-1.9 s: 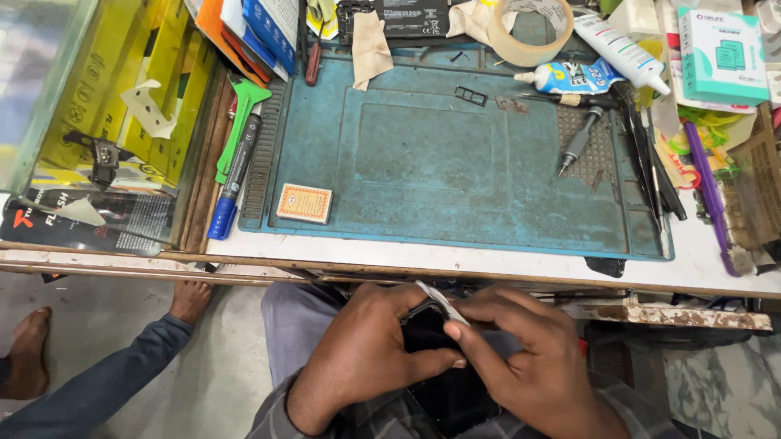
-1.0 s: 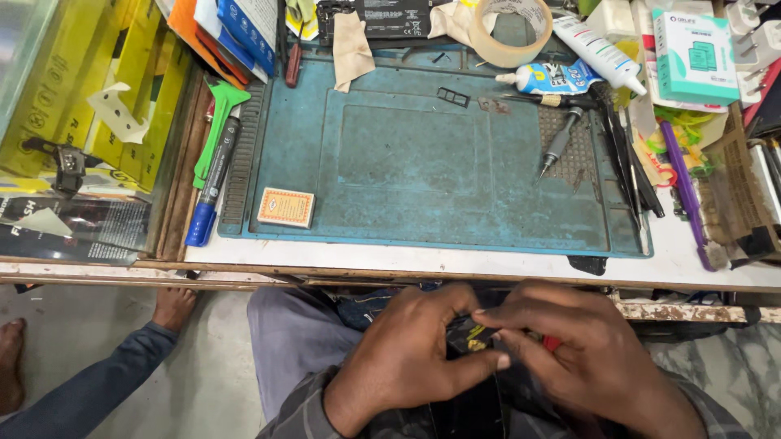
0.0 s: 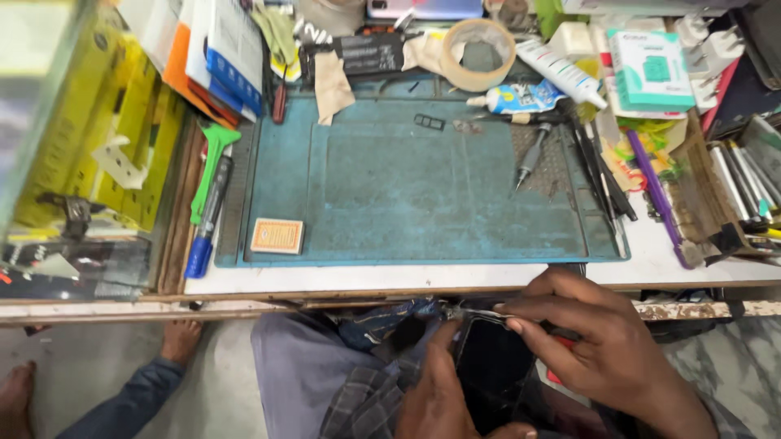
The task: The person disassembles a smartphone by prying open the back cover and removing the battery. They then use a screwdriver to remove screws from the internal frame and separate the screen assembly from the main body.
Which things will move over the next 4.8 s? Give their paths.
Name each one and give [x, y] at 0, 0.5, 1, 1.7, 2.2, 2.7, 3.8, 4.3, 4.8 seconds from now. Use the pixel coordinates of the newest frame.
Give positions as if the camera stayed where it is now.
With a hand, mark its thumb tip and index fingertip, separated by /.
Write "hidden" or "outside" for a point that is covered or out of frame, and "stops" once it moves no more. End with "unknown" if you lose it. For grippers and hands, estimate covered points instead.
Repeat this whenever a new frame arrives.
smartphone body: [491, 376] [530, 372] [498, 343] [355, 113] [339, 93] [361, 120] [350, 122] [379, 148] [397, 142]
phone back cover: hidden hidden hidden hidden [350, 102] hidden [361, 126] [398, 156] [423, 153]
thin metal pry tool: [482, 313] [520, 313] [518, 237] [593, 194] [590, 198] [605, 186] [669, 167] stops
left hand: [534, 425]/[449, 310] [530, 427]/[484, 313] [520, 404]/[448, 270] [366, 116]/[364, 111] [345, 61]/[374, 103] [383, 107]/[369, 125] [360, 91]/[378, 126] [407, 146]/[395, 136] [427, 155]/[386, 117]
right hand: [521, 327]/[508, 308] [558, 336]/[538, 309] [529, 263]/[527, 249] [597, 213]/[590, 207] [591, 214]/[588, 206] [599, 212]/[609, 186] [607, 197]/[627, 170] [479, 243]/[486, 176] [432, 235]/[440, 154]

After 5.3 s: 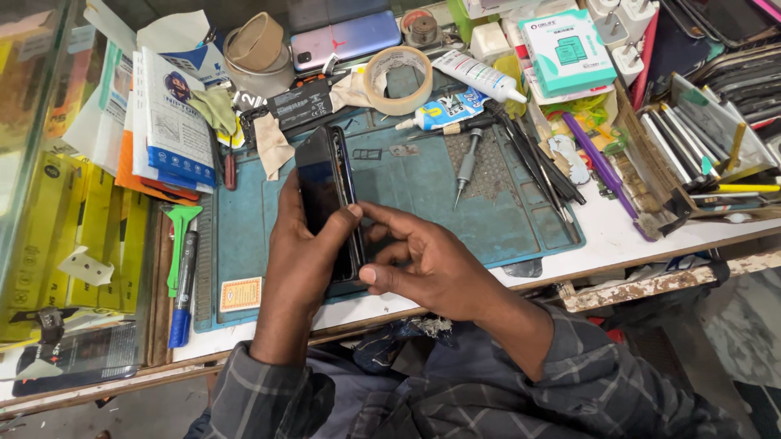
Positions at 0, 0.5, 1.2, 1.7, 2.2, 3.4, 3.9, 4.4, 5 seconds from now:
smartphone body: [325, 198] [336, 199] [338, 209] [310, 207] [282, 245] [275, 279] [278, 279] [280, 282] [282, 283]
phone back cover: [349, 199] [359, 200] [360, 214] [353, 214] [353, 206] [376, 197] [379, 206] [376, 212] [367, 219]
left hand: [350, 209]/[314, 164] [365, 217]/[321, 160] [354, 219]/[343, 181] [316, 207]/[328, 172] [259, 241]/[296, 200] [233, 293]/[284, 208] [244, 298]/[286, 210] [244, 302]/[290, 211] [248, 304]/[291, 212]
right hand: [366, 274]/[356, 205] [370, 249]/[351, 224] [376, 252]/[352, 211] [384, 240]/[350, 213] [395, 208]/[370, 199] [410, 179]/[386, 166] [405, 187]/[381, 177] [400, 192]/[377, 181] [388, 206]/[368, 180]

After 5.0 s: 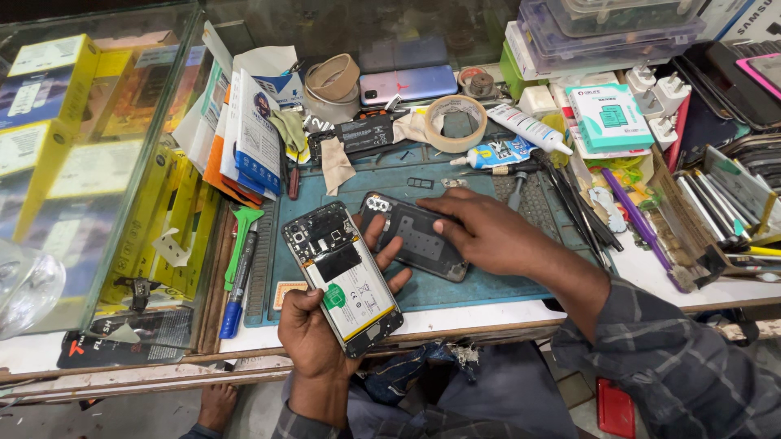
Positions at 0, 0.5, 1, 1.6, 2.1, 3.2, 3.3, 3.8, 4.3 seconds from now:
smartphone body: [342, 278] [337, 277] [333, 276] [331, 277] [333, 278] [326, 280] [327, 280] [326, 281] [335, 277]
phone back cover: [414, 237] [409, 238] [410, 240] [410, 240] [410, 240] [410, 240] [406, 239] [392, 204] [395, 204]
left hand: [316, 288]/[354, 218] [312, 287]/[343, 217] [308, 287]/[335, 218] [307, 289]/[334, 218] [307, 292]/[335, 220] [301, 293]/[324, 220] [302, 293]/[325, 220] [296, 292]/[323, 221] [275, 285]/[324, 222]
right hand: [436, 226]/[419, 202] [431, 229]/[417, 205] [441, 202]/[434, 182] [422, 197]/[435, 191] [429, 194]/[435, 188] [416, 238]/[420, 205] [422, 275]/[414, 214] [406, 237]/[394, 181] [361, 359]/[364, 255]

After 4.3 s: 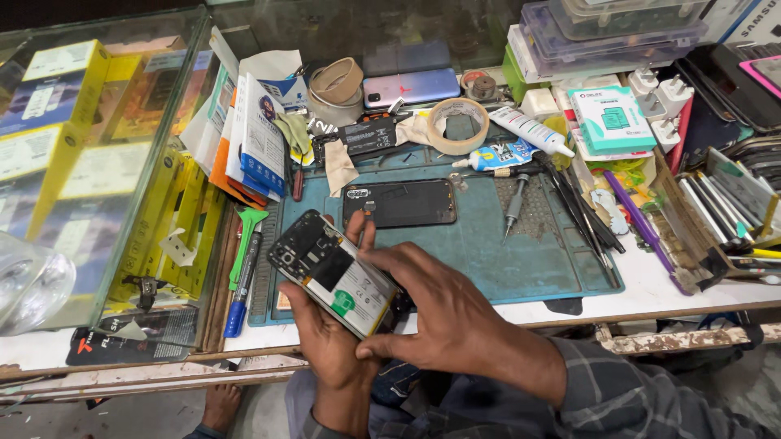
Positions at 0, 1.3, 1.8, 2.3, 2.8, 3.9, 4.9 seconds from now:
smartphone body: [338, 276] [414, 269] [421, 272] stops
grey precision screwdriver: [515, 205] [515, 205] [515, 205] [516, 209] [429, 174] [391, 214] [388, 217]
left hand: [279, 283]/[327, 221] [379, 301]/[350, 253] [389, 305]/[352, 252] [385, 315]/[364, 253] [384, 319]/[376, 316] [380, 305]/[370, 297] [377, 303]/[368, 297]
right hand: [363, 357]/[367, 253] [457, 303]/[428, 226] [531, 221]/[519, 182] [501, 215]/[508, 202] [428, 201]/[430, 125] [393, 234]/[373, 188] [380, 242]/[366, 200]

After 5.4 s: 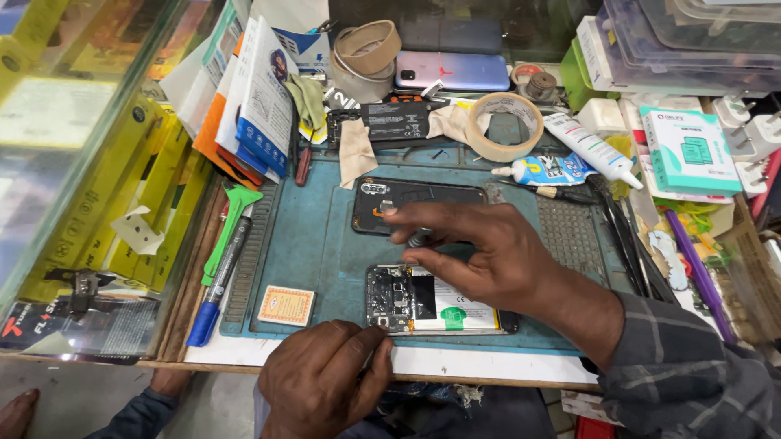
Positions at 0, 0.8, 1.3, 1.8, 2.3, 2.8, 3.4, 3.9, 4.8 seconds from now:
grey precision screwdriver: [419, 240] [415, 234] [418, 233] [422, 237] [418, 239] [422, 244] [426, 230] [468, 175] [479, 164]
orange and white matchbox: [286, 305] [286, 305] [286, 305] [294, 308] [280, 307] [254, 289] [239, 290] stops
left hand: [387, 340]/[378, 330] [384, 341]/[377, 331] [386, 340]/[376, 333] [335, 334]/[291, 293] [309, 320]/[267, 283] [254, 322]/[245, 264] [348, 323]/[362, 279] [392, 360]/[370, 275] [397, 344]/[368, 259]
right hand: [412, 264]/[392, 216] [437, 247]/[390, 200] [431, 245]/[390, 198] [441, 252]/[395, 200] [448, 250]/[389, 208] [417, 266]/[392, 207] [428, 259]/[398, 174] [459, 201]/[462, 112] [467, 173]/[466, 160]

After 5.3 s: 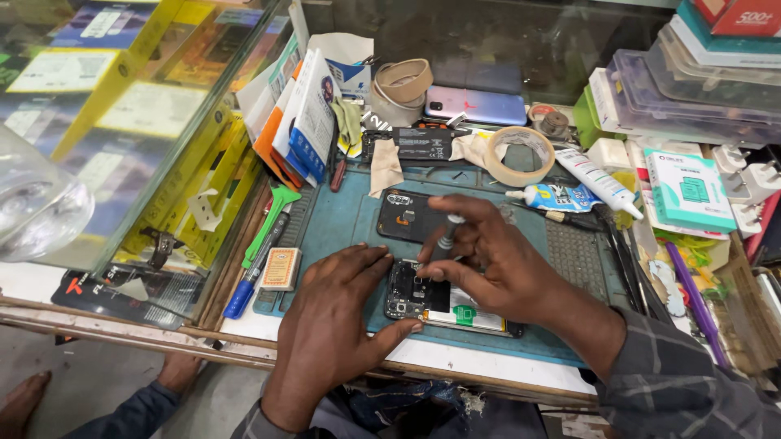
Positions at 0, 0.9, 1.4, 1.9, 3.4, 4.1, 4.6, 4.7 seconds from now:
grey precision screwdriver: [444, 244] [444, 238] [441, 257] [435, 276] [436, 295] [435, 293] [444, 295] [447, 295]
clear plastic bottle: [37, 198] [37, 198] [37, 198] [37, 198] [37, 198] outside [287, 3] [410, 10]
left hand: [414, 323]/[384, 258] [413, 324]/[382, 260] [412, 324]/[383, 260] [405, 320]/[387, 261] [408, 326]/[387, 266] [4, 162]/outside [356, 28]/outside [470, 16]/outside
right hand: [436, 272]/[434, 201] [435, 259]/[436, 210] [432, 286]/[434, 235] [430, 301]/[425, 253] [455, 304]/[408, 267] [455, 304]/[403, 265] [462, 306]/[414, 267] [453, 312]/[414, 268]

